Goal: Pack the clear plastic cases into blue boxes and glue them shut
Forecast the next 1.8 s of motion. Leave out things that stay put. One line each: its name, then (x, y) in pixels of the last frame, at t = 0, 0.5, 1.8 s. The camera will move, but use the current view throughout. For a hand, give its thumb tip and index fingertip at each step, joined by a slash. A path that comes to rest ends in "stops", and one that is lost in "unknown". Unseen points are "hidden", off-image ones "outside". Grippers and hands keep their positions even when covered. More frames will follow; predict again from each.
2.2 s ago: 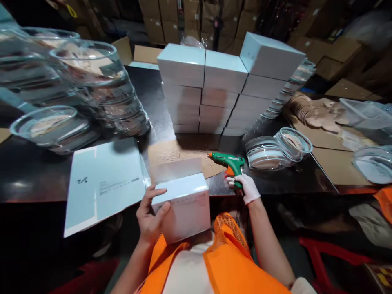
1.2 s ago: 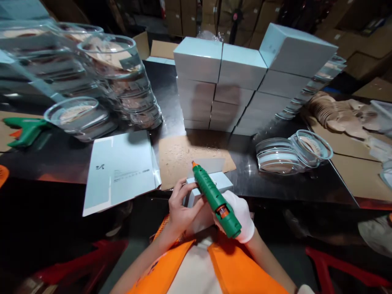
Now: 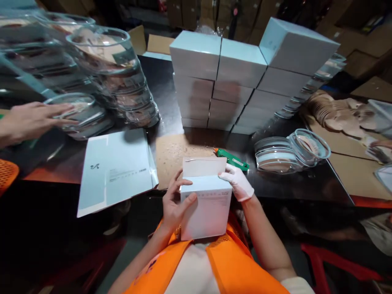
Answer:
light blue cardboard box: (205, 204) (200, 205) (204, 194)
left hand: (194, 192)/(188, 186) (184, 189)/(184, 187) (173, 169)/(178, 169)
right hand: (214, 173)/(210, 167) (211, 194)/(203, 185) (220, 208)/(215, 210)

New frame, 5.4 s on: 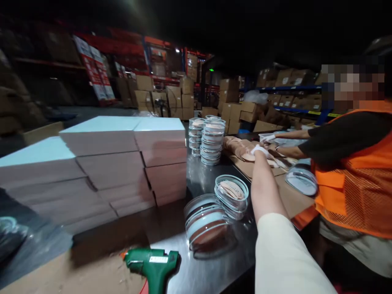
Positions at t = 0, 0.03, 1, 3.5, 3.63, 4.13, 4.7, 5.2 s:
green hot glue gun: (153, 265) (153, 265) (153, 265) (153, 265) (153, 265) (154, 255) outside outside
right hand: (244, 139)/(247, 134) (244, 139)/(247, 134) outside outside (142, 293)/outside outside/(149, 285) outside outside

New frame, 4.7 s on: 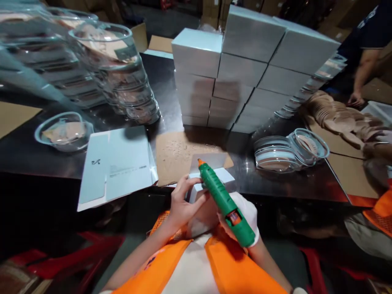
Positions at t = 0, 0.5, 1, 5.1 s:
green hot glue gun: (225, 204) (242, 181) (234, 163) (237, 159)
clear plastic case: (275, 152) (275, 152) (275, 152) (206, 190)
left hand: (205, 191)/(202, 183) (196, 190)/(193, 184) (191, 192)/(188, 183) (186, 204)/(191, 191)
right hand: (217, 209)/(220, 208) (232, 190)/(237, 193) (236, 163)/(235, 170) unknown

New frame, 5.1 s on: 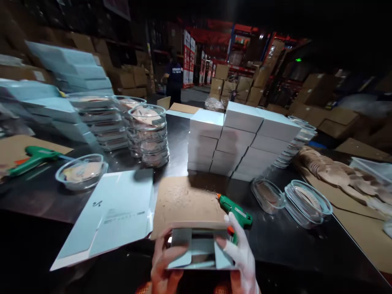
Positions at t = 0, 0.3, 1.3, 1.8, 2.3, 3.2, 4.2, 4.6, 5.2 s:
green hot glue gun: (235, 212) (235, 212) (234, 211) (227, 228) (216, 256) (233, 213) stops
light blue cardboard box: (200, 247) (200, 237) (184, 258) (188, 253) (198, 255) (188, 256) (188, 267) (192, 264) (191, 147)
left hand: (179, 268)/(185, 250) (178, 254)/(180, 238) (173, 257)/(166, 243) (184, 238)/(177, 230) (198, 245)/(195, 236) (183, 240)/(176, 231) (189, 248)/(184, 245) (182, 233)/(177, 234) (137, 225)/(129, 210)

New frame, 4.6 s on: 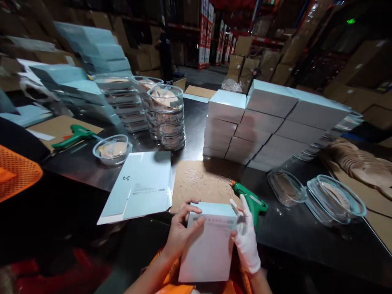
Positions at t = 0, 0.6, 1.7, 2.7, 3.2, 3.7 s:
light blue cardboard box: (208, 243) (213, 133) (230, 95) stops
light blue cardboard box: (141, 185) (141, 185) (147, 184) (189, 264) (210, 239) (222, 241)
left hand: (200, 215)/(195, 214) (161, 202)/(153, 187) (132, 177)/(120, 174) outside/(200, 247) unknown
right hand: (232, 235)/(238, 212) (223, 159)/(228, 140) (244, 231)/(242, 216) (220, 282)/(211, 285) (234, 244)/(245, 216) (243, 234)/(243, 222)

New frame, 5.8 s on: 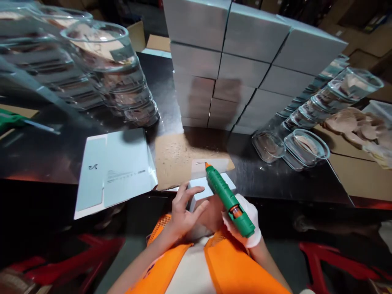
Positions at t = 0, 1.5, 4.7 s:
green hot glue gun: (229, 200) (233, 164) (233, 164)
light blue cardboard box: (208, 196) (203, 211) (209, 174)
clear plastic case: (268, 146) (268, 146) (210, 177)
left hand: (204, 199)/(202, 191) (190, 199)/(189, 195) unknown
right hand: (221, 209)/(227, 210) (214, 203)/(207, 193) (241, 197)/(230, 165)

